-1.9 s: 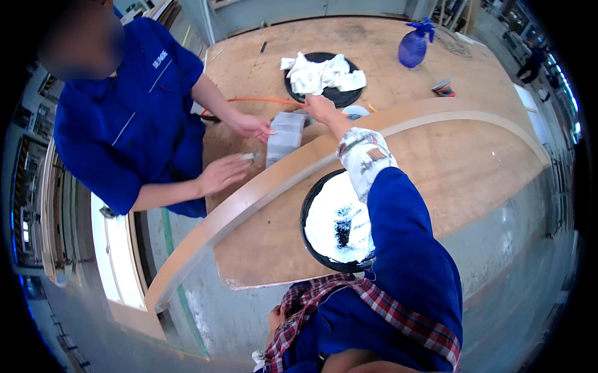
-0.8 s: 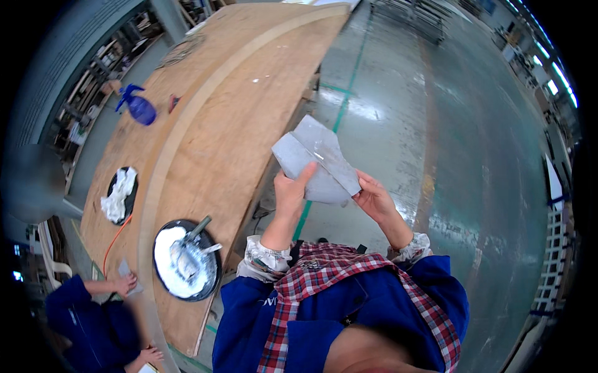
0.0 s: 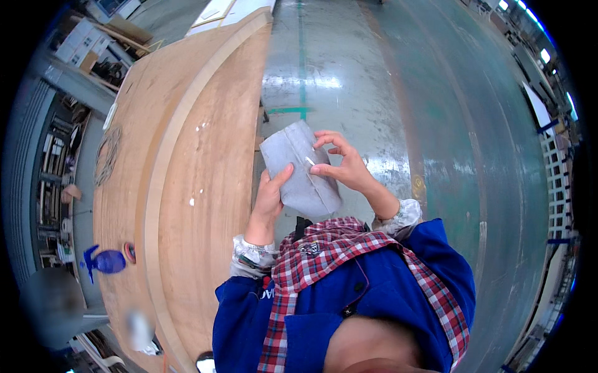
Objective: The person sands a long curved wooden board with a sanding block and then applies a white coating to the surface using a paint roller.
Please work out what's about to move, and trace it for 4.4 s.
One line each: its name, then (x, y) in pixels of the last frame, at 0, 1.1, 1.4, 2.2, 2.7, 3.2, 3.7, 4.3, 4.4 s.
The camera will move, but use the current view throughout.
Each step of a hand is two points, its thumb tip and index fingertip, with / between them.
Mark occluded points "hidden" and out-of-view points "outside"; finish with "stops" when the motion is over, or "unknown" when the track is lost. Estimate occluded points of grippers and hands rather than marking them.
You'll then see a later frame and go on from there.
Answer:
grey sandpaper sheet: (299, 170) (284, 18) (275, 13) (257, 13) (259, 23) (266, 17) (264, 18) (233, 47) (241, 37)
left hand: (289, 165)/(294, 154) (282, 16)/(277, 21) (281, 14)/(266, 11) (248, 28)/(257, 34) (200, 78)/(191, 85) stops
right hand: (316, 171)/(317, 146) (294, 21)/(290, 28) (285, 18)/(283, 21) (266, 13)/(255, 10) (264, 28)/(256, 21) (270, 21)/(263, 16) (265, 19)/(263, 17) (245, 43)/(238, 39) (248, 38)/(241, 35)

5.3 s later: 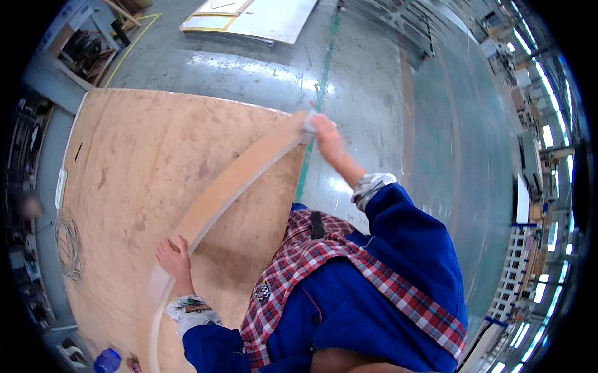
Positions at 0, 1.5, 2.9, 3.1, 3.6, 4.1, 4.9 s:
grey sandpaper sheet: (313, 123) (234, 163) (252, 175) (235, 182) (284, 136) (200, 222) (163, 271)
left hand: (179, 238)/(170, 242) (183, 235)/(170, 236) (151, 280)/(143, 282) (151, 279)/(144, 281) (152, 281)/(147, 282) (149, 287)/(137, 285) (139, 329)/(133, 329)
right hand: (316, 131)/(313, 120) (238, 167)/(246, 165) (259, 180)/(247, 171) (237, 193)/(229, 181) (280, 151)/(271, 138) (213, 222)/(192, 227) (170, 283)/(159, 277)

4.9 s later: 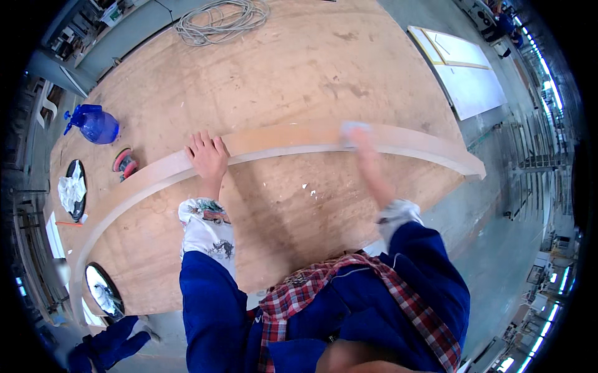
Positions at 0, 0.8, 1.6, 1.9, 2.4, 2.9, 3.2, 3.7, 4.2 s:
grey sandpaper sheet: (354, 135) (249, 142) (266, 124) (405, 128) (270, 122) (165, 150) (175, 146) (194, 138) (113, 184)
right hand: (340, 148)/(338, 134) (254, 156)/(249, 140) (276, 124)/(279, 129) (392, 126)/(396, 132) (268, 124)/(272, 123) (164, 154)/(176, 153) (133, 173)/(136, 173) (193, 139)/(206, 140) (113, 185)/(117, 181)

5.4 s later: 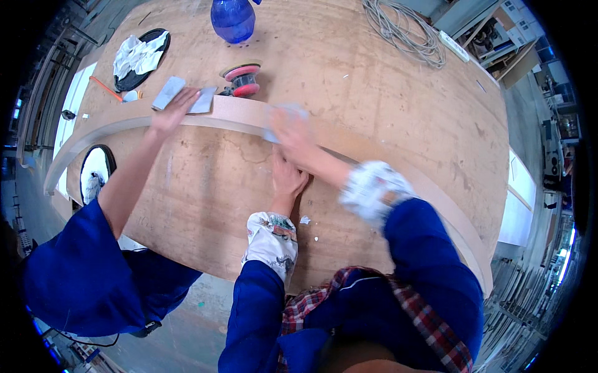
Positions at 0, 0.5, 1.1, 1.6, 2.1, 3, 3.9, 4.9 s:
grey sandpaper sheet: (286, 122) (448, 210) (220, 97) (457, 212) (233, 109) (356, 143) (247, 108) (337, 133)
left hand: (307, 162)/(288, 140) (307, 162)/(282, 139) (317, 169)/(300, 147) (308, 162)/(284, 140) (313, 166)/(288, 142) (285, 166)/(275, 142) (203, 156)/(191, 137) (201, 155)/(190, 138)
right hand: (288, 140)/(278, 119) (441, 223)/(439, 205) (219, 112)/(209, 96) (451, 219)/(457, 209) (232, 129)/(227, 110) (371, 173)/(376, 160) (245, 127)/(241, 110) (323, 132)/(326, 123)

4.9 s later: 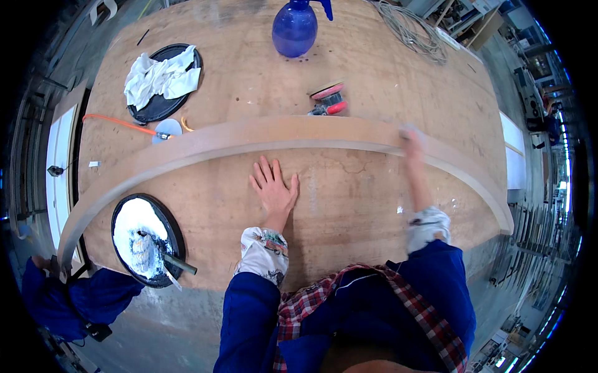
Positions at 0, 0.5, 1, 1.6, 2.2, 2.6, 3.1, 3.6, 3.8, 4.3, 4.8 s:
grey sandpaper sheet: (409, 138) (229, 131) (429, 149) (494, 199) (490, 194) (501, 219) (504, 224) (503, 214) (494, 198) (496, 194) (464, 143)
left hand: (292, 176)/(272, 161) (293, 179)/(274, 162) (294, 179)/(279, 164) (468, 185)/(472, 169) (466, 186)/(474, 171) (477, 197)/(480, 181) (488, 203)/(491, 190) (487, 201)/(491, 190) (489, 201)/(492, 193) (475, 209)/(474, 201) (395, 290)/(387, 290)
right hand: (400, 138)/(398, 131) (253, 143)/(252, 130) (423, 163)/(430, 150) (491, 197)/(492, 195) (486, 203)/(492, 196) (498, 219)/(502, 216) (505, 227)/(503, 227) (504, 215)/(502, 215) (496, 200)/(494, 201) (497, 196)/(493, 192) (467, 149)/(465, 144)

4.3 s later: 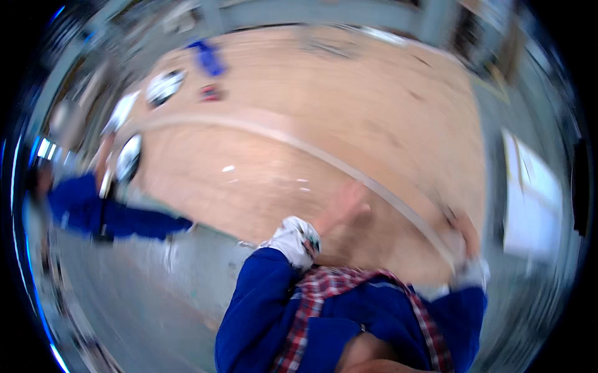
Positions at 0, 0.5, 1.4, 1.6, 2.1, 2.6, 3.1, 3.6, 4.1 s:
grey sandpaper sheet: (449, 215) (377, 132) (191, 105) (180, 140) (186, 143) (179, 118) (189, 93) stops
orange air blow gun with hose: (177, 104) (177, 104) (177, 104) (177, 104) (180, 106) (185, 109) (131, 97) (107, 115) (87, 147)
left hand: (364, 207)/(361, 194) (230, 254)/(226, 251) (152, 220)/(150, 219) (145, 191)/(144, 188) (164, 107)/(166, 103) (165, 108)/(166, 106) (116, 116)/(115, 114) (99, 143)/(97, 137) (101, 195)/(104, 194)
right hand: (445, 214)/(443, 210) (367, 132)/(377, 132) (189, 107)/(189, 101) (183, 143)/(177, 136) (181, 157)/(184, 140) (171, 124)/(175, 122) (142, 118)/(146, 110) (92, 129)/(94, 122) (83, 151)/(85, 148)

